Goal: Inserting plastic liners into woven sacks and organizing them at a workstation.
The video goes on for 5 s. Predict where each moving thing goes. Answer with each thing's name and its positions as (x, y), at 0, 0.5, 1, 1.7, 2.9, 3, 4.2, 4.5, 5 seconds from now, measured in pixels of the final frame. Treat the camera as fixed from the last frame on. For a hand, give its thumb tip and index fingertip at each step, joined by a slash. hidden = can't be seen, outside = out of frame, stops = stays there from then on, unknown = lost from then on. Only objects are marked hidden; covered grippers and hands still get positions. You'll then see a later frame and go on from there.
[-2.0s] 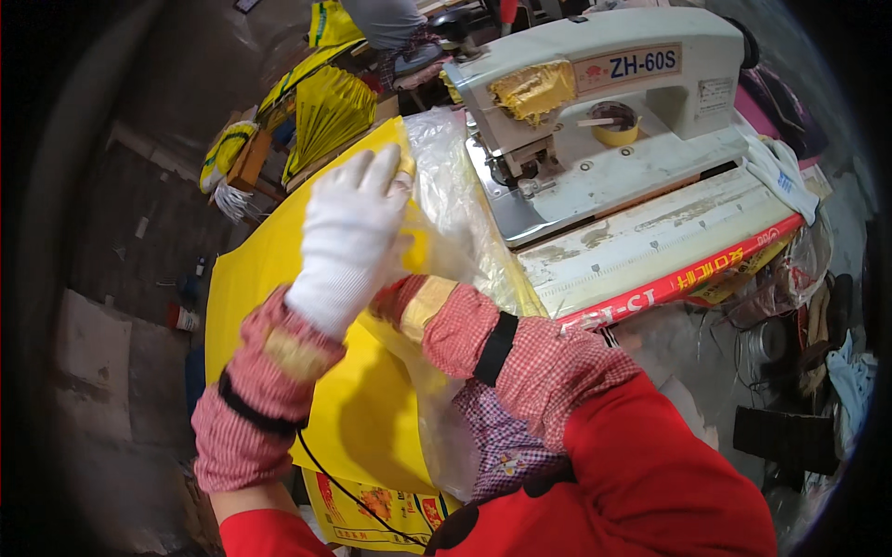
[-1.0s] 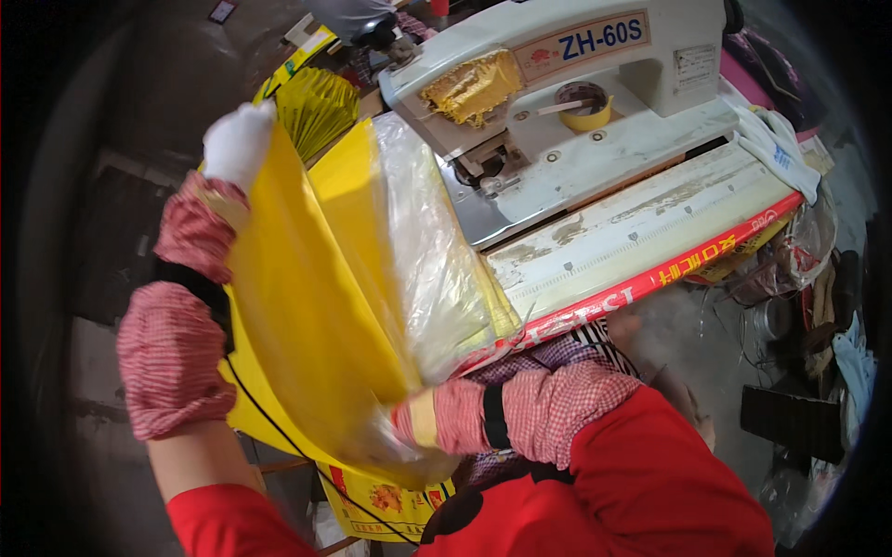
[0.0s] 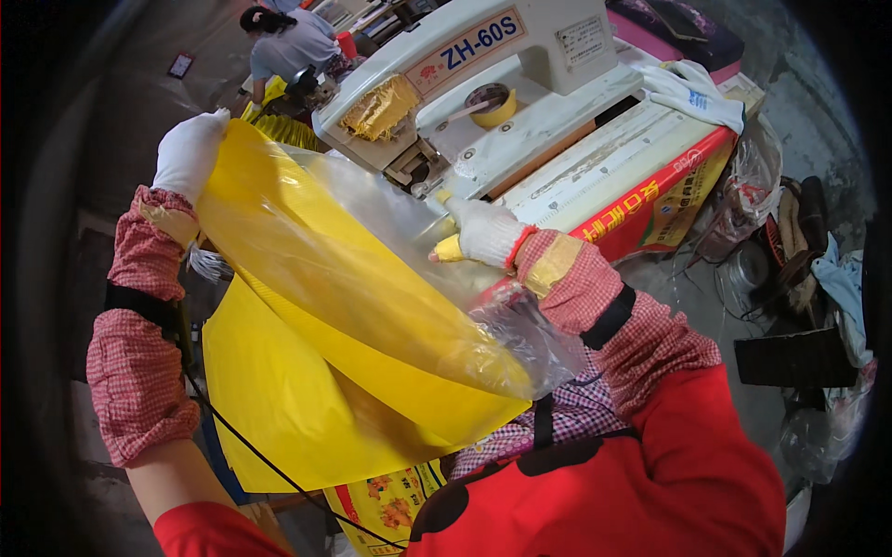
yellow woven sack with clear plastic liner: (348, 313) (350, 309) (393, 329) (404, 303) (391, 302) (390, 304) (336, 294) (357, 304) (344, 329)
left hand: (224, 117)/(215, 127) (237, 124)/(229, 132) (333, 126)/(325, 120) (385, 181)/(384, 175) (353, 215)/(355, 201) (360, 223)/(361, 211) (347, 469)/(319, 446) (442, 514)/(426, 501) (458, 499)/(451, 485)
right hand: (441, 259)/(441, 204) (430, 302)/(442, 290) (400, 331)/(393, 314) (512, 326)/(505, 309) (419, 217)/(424, 212) (421, 215)/(427, 211) (420, 237)/(410, 233) (424, 261)/(416, 255) (482, 280)/(472, 265)

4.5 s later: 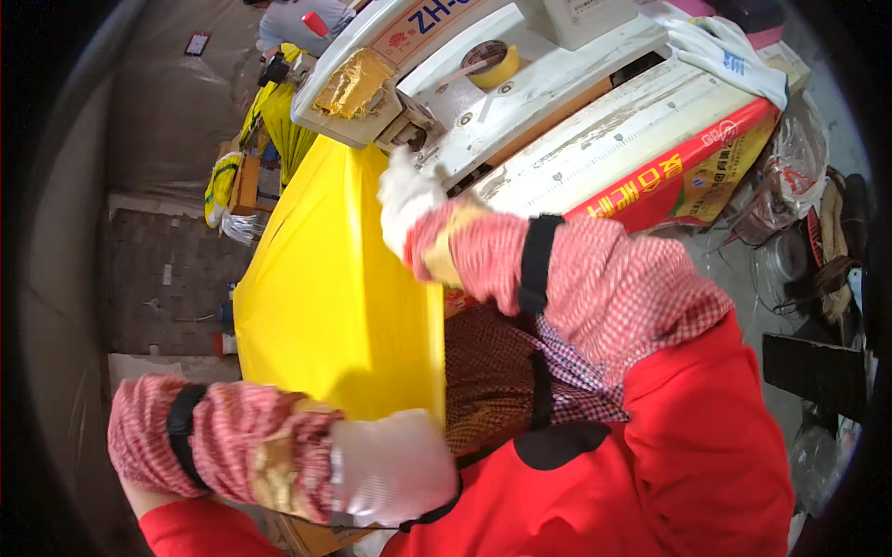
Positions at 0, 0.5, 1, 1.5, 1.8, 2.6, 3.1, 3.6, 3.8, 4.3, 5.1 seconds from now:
yellow woven sack with clear plastic liner: (341, 285) (330, 311) (330, 301) (328, 300) (328, 288) (336, 245) (322, 258) (325, 286) (332, 284) (325, 290) (334, 294)
left hand: (406, 496)/(390, 482) (428, 482)/(423, 467) (443, 522)/(428, 499) (464, 499)/(447, 477) (459, 510)/(441, 479) (308, 329)/(298, 310) (471, 429)/(428, 411) (467, 417)/(449, 384) (445, 345)/(443, 340) (474, 406)/(445, 400) (466, 423)/(443, 410)
right hand: (422, 234)/(416, 227) (471, 261)/(462, 245) (469, 357)/(469, 346) (425, 248)/(444, 227) (478, 231)/(486, 224) (411, 241)/(407, 225) (418, 329)/(409, 312) (459, 257)/(450, 222) (474, 272)/(458, 247) (437, 308)/(453, 265) (451, 285)/(466, 262)

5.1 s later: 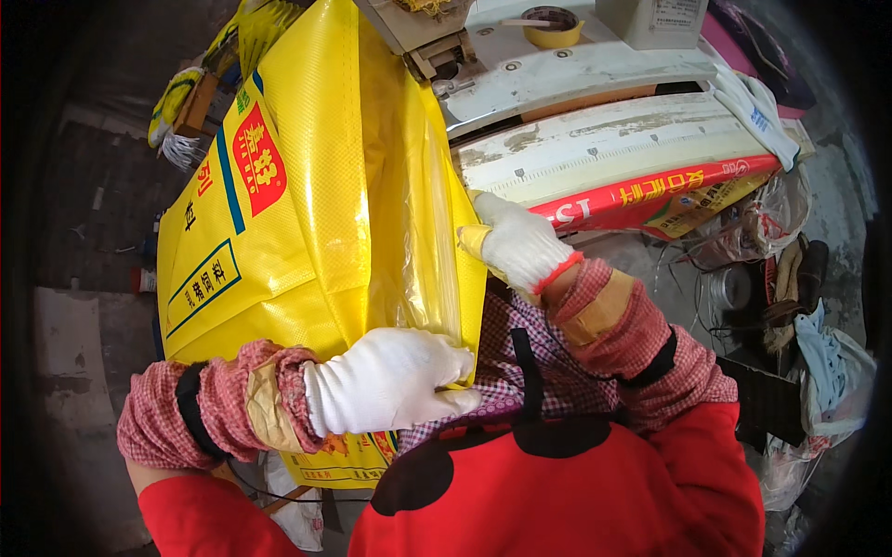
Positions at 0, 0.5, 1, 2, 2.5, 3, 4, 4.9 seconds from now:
yellow woven sack with clear plastic liner: (314, 216) (313, 195) (279, 117) (337, 159) (323, 199) (298, 199) (300, 211) (287, 171)
left hand: (479, 397)/(442, 381) (494, 408)/(488, 387) (459, 317)/(460, 301) (550, 354)/(547, 335) (407, 303)/(386, 284) (340, 279)/(319, 270) (438, 228)/(426, 225) (452, 219)/(440, 177)
right hand: (458, 233)/(470, 212) (477, 266)/(481, 245) (440, 178)/(430, 168) (475, 310)/(460, 282) (485, 308)/(470, 311) (430, 321)/(438, 309) (438, 270)/(430, 260) (469, 260)/(463, 263)

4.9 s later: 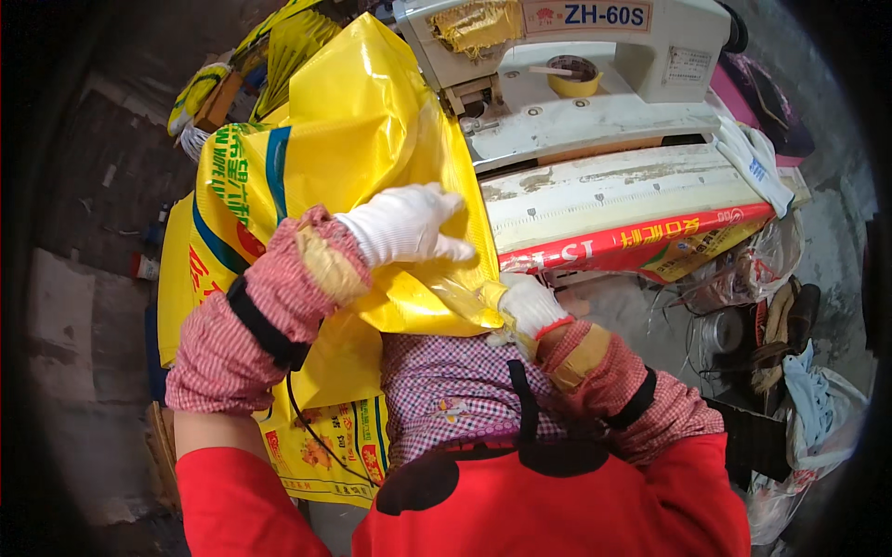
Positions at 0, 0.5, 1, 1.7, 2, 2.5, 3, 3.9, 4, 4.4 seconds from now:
yellow woven sack with clear plastic liner: (321, 181) (303, 141) (272, 190) (236, 246) (264, 281) (283, 272) (212, 277) (212, 295) (237, 301) (254, 315)
left hand: (472, 249)/(463, 209) (481, 195)/(443, 189) (426, 118)/(422, 118) (299, 348)/(241, 328) (376, 417)/(310, 404) (360, 440)/(340, 437) (147, 396)/(143, 392) (192, 396)/(193, 391) (203, 379)/(209, 369) (201, 410)/(205, 407)
right hand: (481, 289)/(474, 292) (472, 177)/(468, 187) (453, 189)/(449, 200) (420, 164)/(420, 158) (422, 17)/(422, 30) outside outside (373, 276)/(363, 266) (377, 411)/(364, 397) (382, 229)/(367, 193)

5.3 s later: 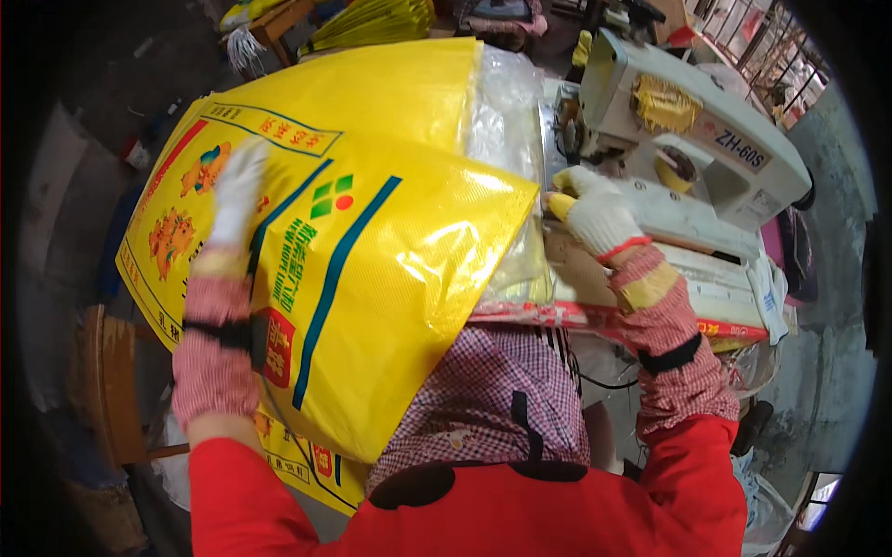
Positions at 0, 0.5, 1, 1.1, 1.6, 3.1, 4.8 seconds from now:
yellow woven sack with clear plastic liner: (328, 265) (309, 283) (271, 382) (276, 387) (270, 406) (277, 455) (277, 455)
yellow woven sack with clear plastic liner: (376, 97) (376, 97) (376, 97) (376, 97) (376, 97) (283, 170) (295, 181)
left hand: (259, 152)/(260, 143) (324, 426)/(340, 409) (333, 521)/(335, 520) (352, 521)/(355, 521) (366, 526)/(372, 530) (456, 186)/(427, 168) (466, 103)/(473, 86)
right hand: (551, 192)/(561, 188) (514, 171)/(480, 170) (397, 304)/(393, 310) (395, 310)/(401, 317) (383, 324)/(378, 314) (392, 328)/(391, 321) (355, 78)/(373, 112)

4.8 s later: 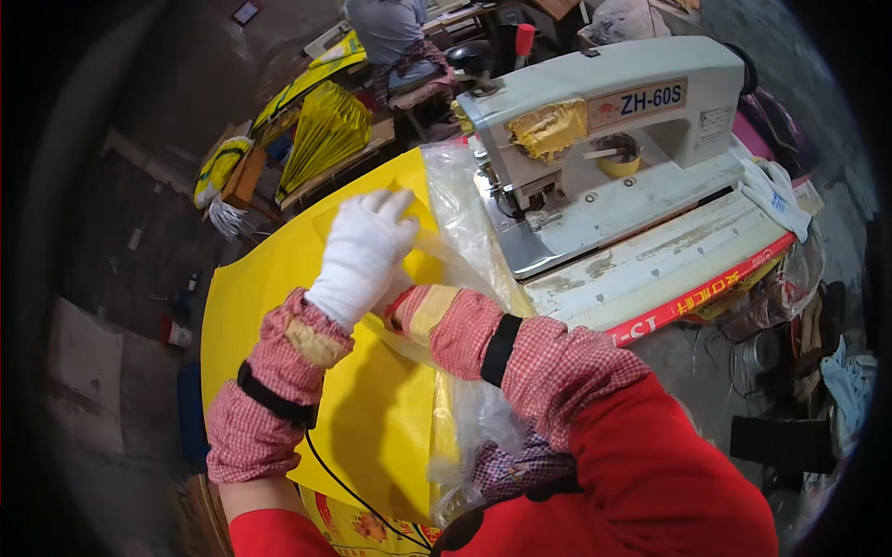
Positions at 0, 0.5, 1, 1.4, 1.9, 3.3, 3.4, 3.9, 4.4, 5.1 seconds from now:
yellow woven sack with clear plastic liner: (334, 348) (360, 318) (334, 305) (398, 325) (411, 332) (481, 352) (480, 354) (470, 363) (451, 326) (392, 362)
left hand: (411, 246)/(408, 231) (371, 170)/(371, 162) (314, 60)/(311, 63) (317, 81)/(308, 87) (332, 93)/(324, 94) (482, 200)/(485, 198) (484, 200)/(486, 196) (497, 225)/(496, 222) (437, 132)/(443, 118) (608, 347)/(625, 312)
right hand: (333, 257)/(363, 263) (352, 330)/(365, 324) (398, 499)/(375, 492) (533, 374)/(523, 365) (558, 296)/(559, 248) (617, 401)/(609, 392) (621, 397)/(615, 384) (605, 437)/(607, 400) (547, 317)/(544, 310) (512, 254)/(502, 247)

